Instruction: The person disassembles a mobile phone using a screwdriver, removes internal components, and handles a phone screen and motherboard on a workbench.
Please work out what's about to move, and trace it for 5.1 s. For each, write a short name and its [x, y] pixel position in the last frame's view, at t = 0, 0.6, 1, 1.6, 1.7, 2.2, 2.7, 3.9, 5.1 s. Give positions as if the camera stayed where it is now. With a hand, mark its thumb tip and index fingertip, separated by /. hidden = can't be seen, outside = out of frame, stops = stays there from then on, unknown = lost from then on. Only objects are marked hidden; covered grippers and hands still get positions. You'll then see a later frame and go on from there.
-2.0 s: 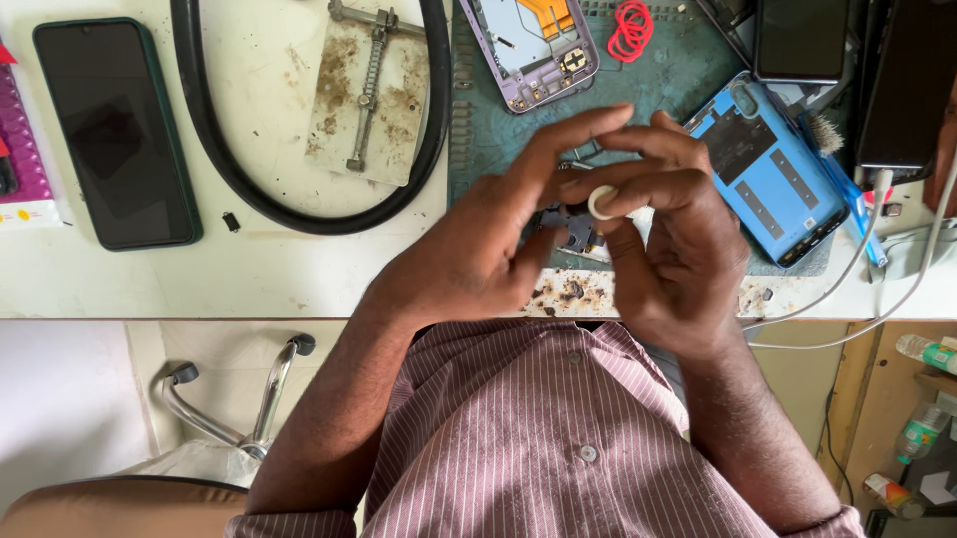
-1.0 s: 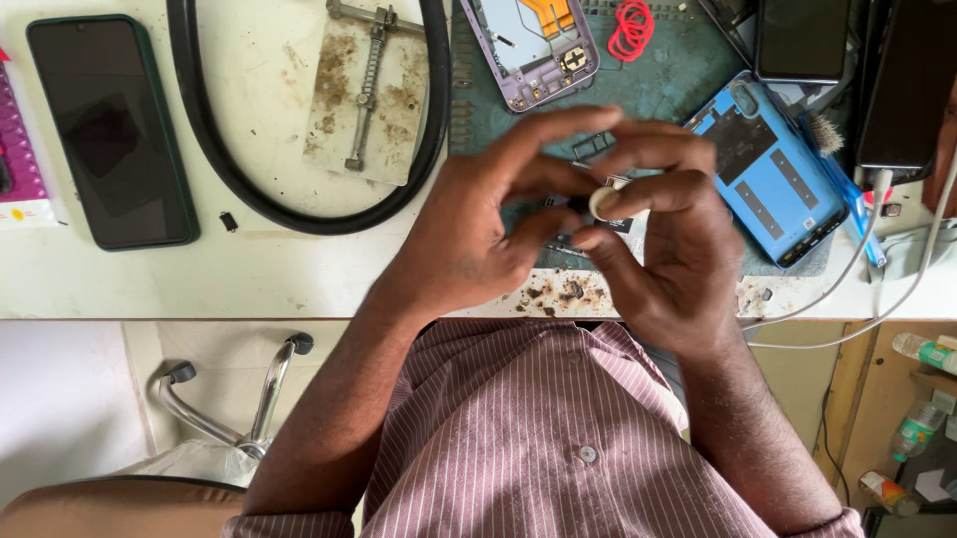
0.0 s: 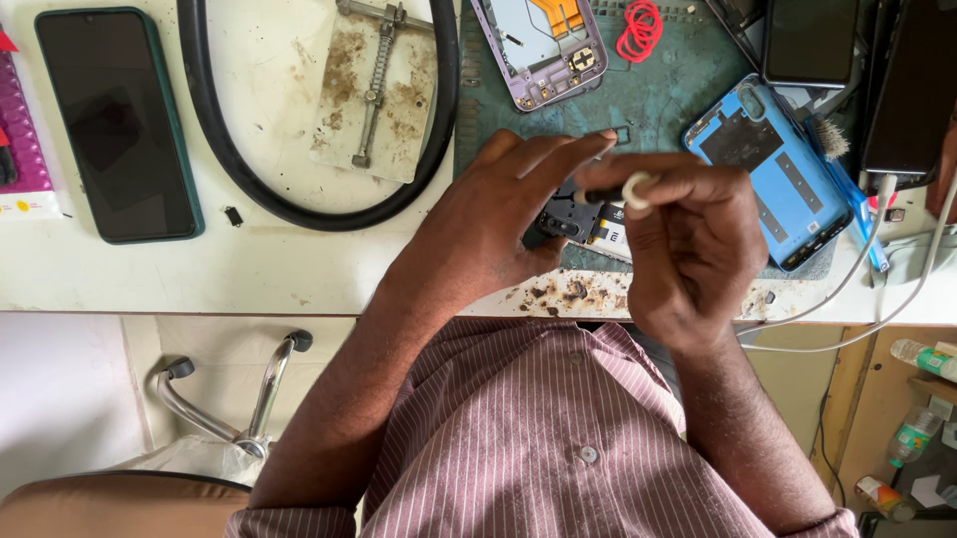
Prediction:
black and cream precision screwdriver: [607, 194] [610, 190] [606, 210] [575, 236] [568, 246] [590, 219] [592, 218] [603, 205] [622, 221]
opened phone with exposed battery: [616, 229] [631, 223] [615, 223] [621, 206] [623, 209] [610, 222] [610, 224] [664, 217] [622, 209]
black motherboard cover plate: [568, 214] [573, 209] [572, 199] [574, 198] [576, 197] [574, 195] [563, 205] hidden [575, 196]
left hand: [566, 248]/[601, 132] [558, 260]/[594, 145] [547, 263]/[592, 148] [542, 264]/[590, 147] [545, 266]/[590, 148] [549, 259]/[585, 146] [549, 259]/[578, 153] [543, 257]/[593, 154] [545, 258]/[591, 157]
right hand: [631, 203]/[649, 194] [617, 201]/[657, 185] [620, 212]/[657, 197] [564, 243]/[608, 242] [544, 265]/[593, 259] [591, 229]/[608, 225] [594, 222]/[607, 223] [595, 232]/[623, 212] [647, 220]/[678, 211]

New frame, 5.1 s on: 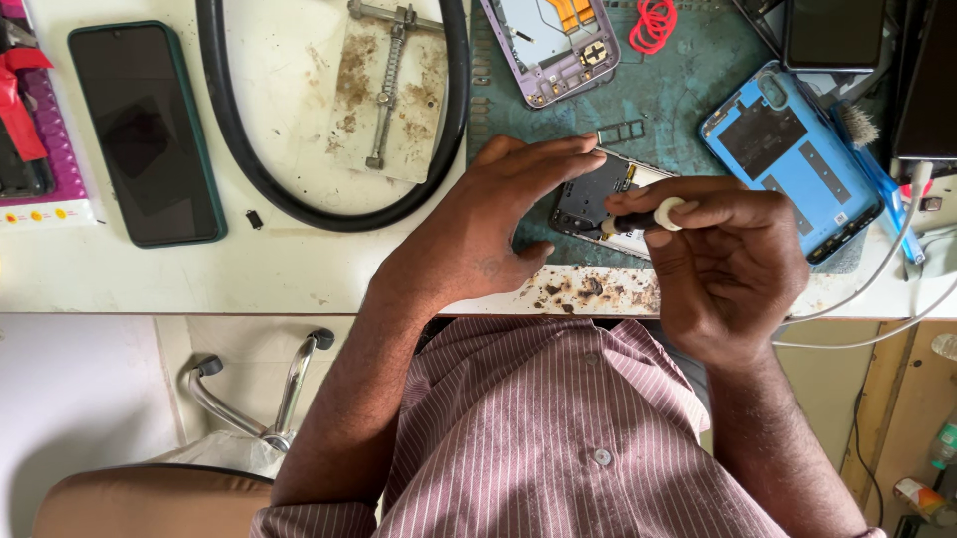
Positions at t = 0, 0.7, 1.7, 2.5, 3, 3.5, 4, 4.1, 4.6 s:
black and cream precision screwdriver: [634, 221] [616, 240] [629, 247] [626, 250] [626, 248] [629, 242] [649, 234] stops
opened phone with exposed battery: [634, 209] [643, 212] [655, 224] [655, 224] [655, 224] [648, 217] stops
left hand: [558, 259]/[603, 156] [555, 261]/[601, 159] [610, 259]/[648, 138] [608, 261]/[649, 164] [598, 245]/[640, 169] [548, 223]/[620, 164] [559, 228]/[610, 166] stops
right hand: [661, 220]/[692, 211] [617, 270]/[645, 251] [623, 252]/[642, 251] [626, 253]/[643, 256] [618, 257]/[649, 250] [628, 248]/[653, 244] [664, 240]/[699, 229] [668, 241]/[706, 228] [662, 243]/[697, 231]

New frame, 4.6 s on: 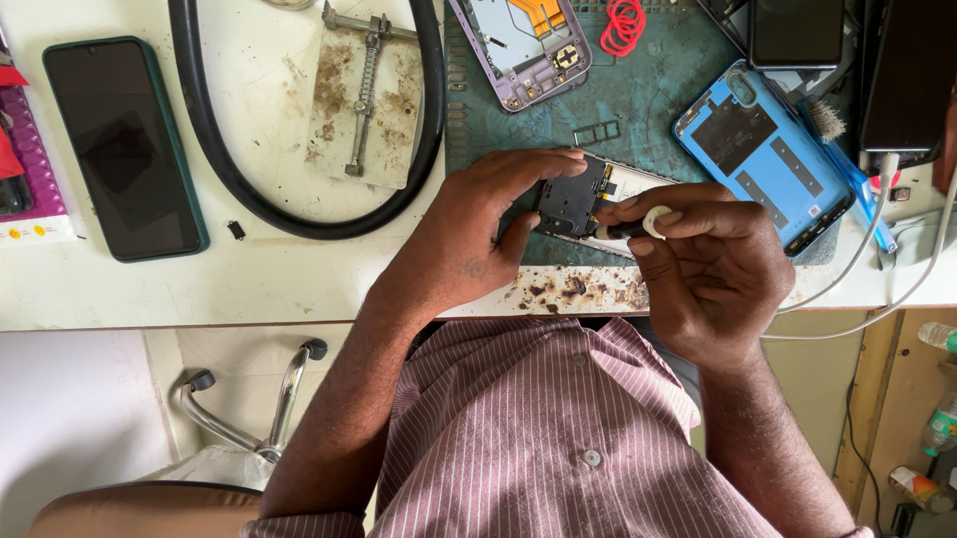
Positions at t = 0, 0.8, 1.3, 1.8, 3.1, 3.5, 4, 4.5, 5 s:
black and cream precision screwdriver: [628, 229] [646, 241] [627, 247] [619, 241] [629, 231] [636, 232] [664, 221] [665, 138] [654, 109]
opened phone with exposed battery: [628, 208] [630, 205] [630, 205] [630, 205] [628, 213] [630, 212] [631, 216] [635, 236] [655, 238]
black motherboard cover plate: [568, 197] [572, 209] hidden hidden [570, 199] [569, 203] [568, 204] [564, 229] [580, 220]
left hand: [540, 223]/[583, 162] [586, 260]/[637, 168] [617, 262]/[640, 153] [618, 267]/[650, 168] [530, 210]/[584, 147] [556, 258]/[596, 160] [557, 258]/[594, 156] [558, 283]/[585, 167] [564, 274]/[561, 148]
right hand: [640, 236]/[672, 222] [629, 250]/[664, 248] [618, 252]/[645, 246] [612, 253]/[635, 244] [633, 250]/[666, 238] [653, 234]/[674, 226] [676, 216]/[717, 208] [673, 166]/[681, 170] [730, 208]/[731, 192]

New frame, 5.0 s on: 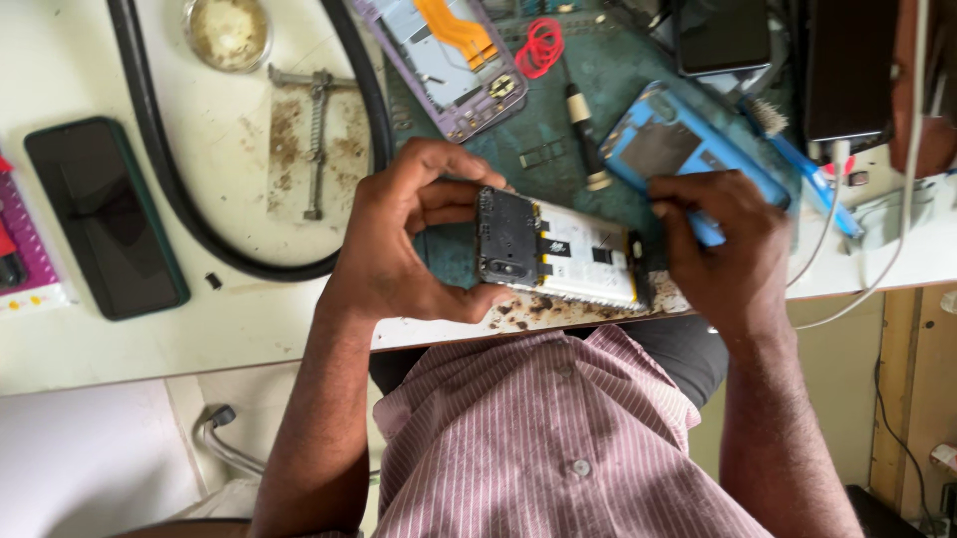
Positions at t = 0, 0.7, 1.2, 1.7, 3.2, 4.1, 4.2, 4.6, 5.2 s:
black and cream precision screwdriver: [583, 131] [583, 131] [583, 131] [583, 131] [583, 131] [583, 131] [583, 131] [583, 131] [626, 139]
opened phone with exposed battery: [564, 251] [729, 196] [733, 210] [757, 203] [540, 241] [543, 244] [547, 244] [544, 245] [552, 250]
black motherboard cover plate: [508, 238] hidden hidden hidden [478, 236] [481, 235] [486, 234] [484, 233] [495, 237]
left hand: [501, 292]/[477, 174] [673, 173]/[642, 132] [730, 273]/[735, 151] [750, 290]/[752, 156] [437, 229]/[456, 191] [480, 237]/[455, 203] [479, 237]/[457, 203] [477, 241]/[456, 208] [491, 245]/[469, 206]
right hand: [671, 203]/[666, 189] [789, 233]/[805, 213] [800, 216]/[800, 190] [814, 212]/[821, 183] [582, 298]/[578, 285] [574, 185]/[602, 177] [571, 185]/[600, 169] [562, 184]/[594, 171] [606, 148]/[657, 114]

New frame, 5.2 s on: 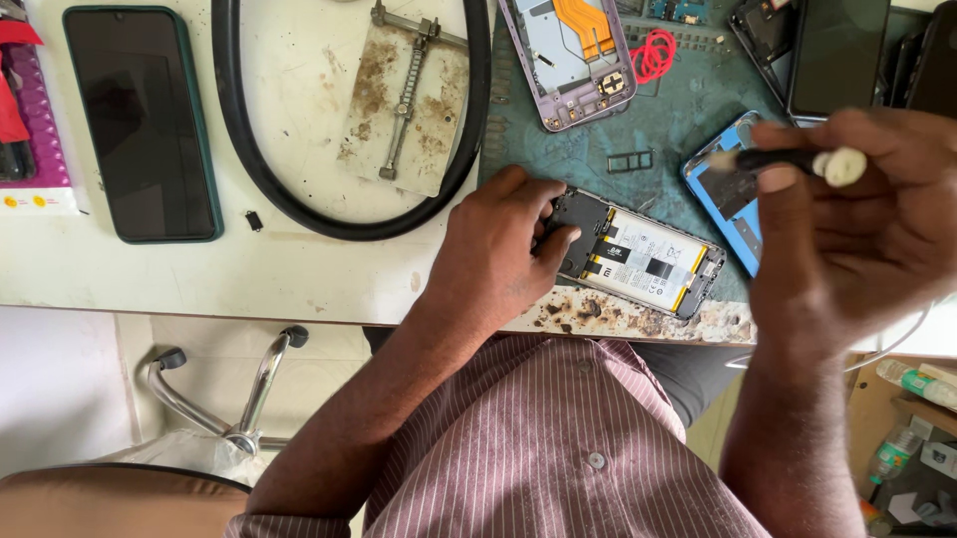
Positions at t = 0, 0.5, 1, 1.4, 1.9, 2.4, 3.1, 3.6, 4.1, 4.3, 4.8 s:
black and cream precision screwdriver: [778, 161] [633, 187] [631, 187] [620, 200] [596, 197] [617, 176] [625, 187] [625, 182] [637, 178] [645, 179] [537, 274]
opened phone with exposed battery: [634, 253] [624, 253] [624, 254] [614, 259] [612, 259] [625, 254] [626, 255] [623, 253] [627, 253] [626, 255] [646, 255]
black motherboard cover plate: [579, 227] [579, 232] [579, 232] [578, 233] [578, 231] [579, 232] [580, 232] [578, 231] [579, 230] [582, 231] [576, 201]
left hand: [572, 234]/[561, 189] [573, 237]/[564, 193] [574, 238]/[565, 194] [574, 238]/[564, 194] [570, 234]/[563, 191] [572, 235]/[565, 191] [572, 234]/[564, 190] [571, 234]/[565, 189] [571, 235]/[566, 191] [573, 234]/[568, 191] [546, 228]/[575, 164]
right hand: [758, 165]/[832, 145] [628, 193]/[699, 184] [624, 192]/[691, 183] [595, 210]/[662, 209] [593, 217]/[632, 203] [624, 194]/[649, 183] [645, 183]/[670, 175] [632, 189]/[671, 169] [653, 177]/[682, 170] [660, 182]/[697, 169] [579, 268]/[552, 247]

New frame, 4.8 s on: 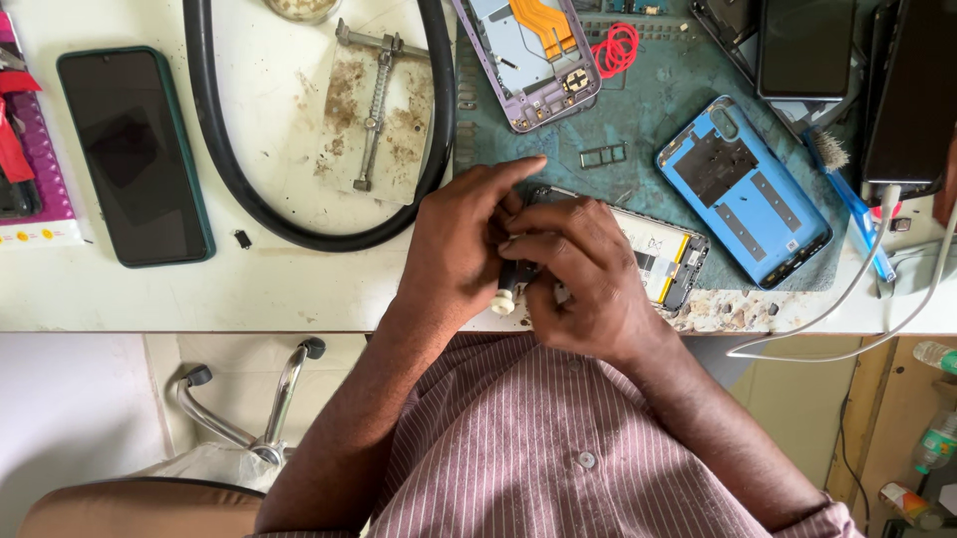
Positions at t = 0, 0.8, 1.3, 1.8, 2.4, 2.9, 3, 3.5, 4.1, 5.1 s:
black and cream precision screwdriver: [508, 275] [646, 163] stops
opened phone with exposed battery: [619, 248] [603, 244] [609, 251] [738, 271] [805, 263] [804, 263] [783, 262] [579, 241] [580, 239] [584, 247]
black motherboard cover plate: [546, 200] [551, 223] [555, 228] hidden hidden hidden hidden [529, 212] hidden [505, 199]
left hand: [520, 228]/[539, 163] [545, 229]/[533, 167] [546, 226]/[539, 163] [561, 175]/[552, 138] [583, 176]/[576, 127] [775, 341]/[786, 198] [707, 270]/[710, 146] [506, 205]/[512, 165] [525, 241]/[531, 149] [498, 218]/[520, 155]
right hand: [552, 266]/[519, 248] [658, 194]/[662, 159] [590, 305]/[610, 223] [766, 297]/[730, 250] [894, 262]/[787, 223] [883, 283]/[790, 228] [824, 296]/[757, 241] [562, 289]/[597, 214] [564, 285]/[595, 215] [573, 295]/[601, 206]

